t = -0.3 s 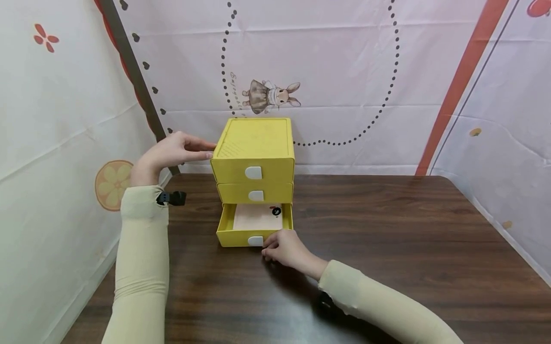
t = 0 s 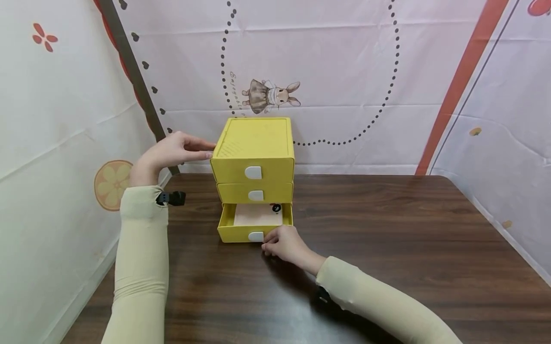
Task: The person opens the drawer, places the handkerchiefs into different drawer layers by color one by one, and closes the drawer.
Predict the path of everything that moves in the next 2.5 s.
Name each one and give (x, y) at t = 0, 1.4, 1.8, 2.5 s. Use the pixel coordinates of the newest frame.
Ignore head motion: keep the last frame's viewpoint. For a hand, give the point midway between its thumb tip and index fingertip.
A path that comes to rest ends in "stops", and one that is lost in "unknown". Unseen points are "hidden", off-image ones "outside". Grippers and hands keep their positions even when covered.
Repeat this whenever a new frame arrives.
yellow drawer with white handle: (256, 229) (255, 217) (255, 215) (256, 212)
right hand: (259, 247) (258, 228) (258, 224) (259, 220)

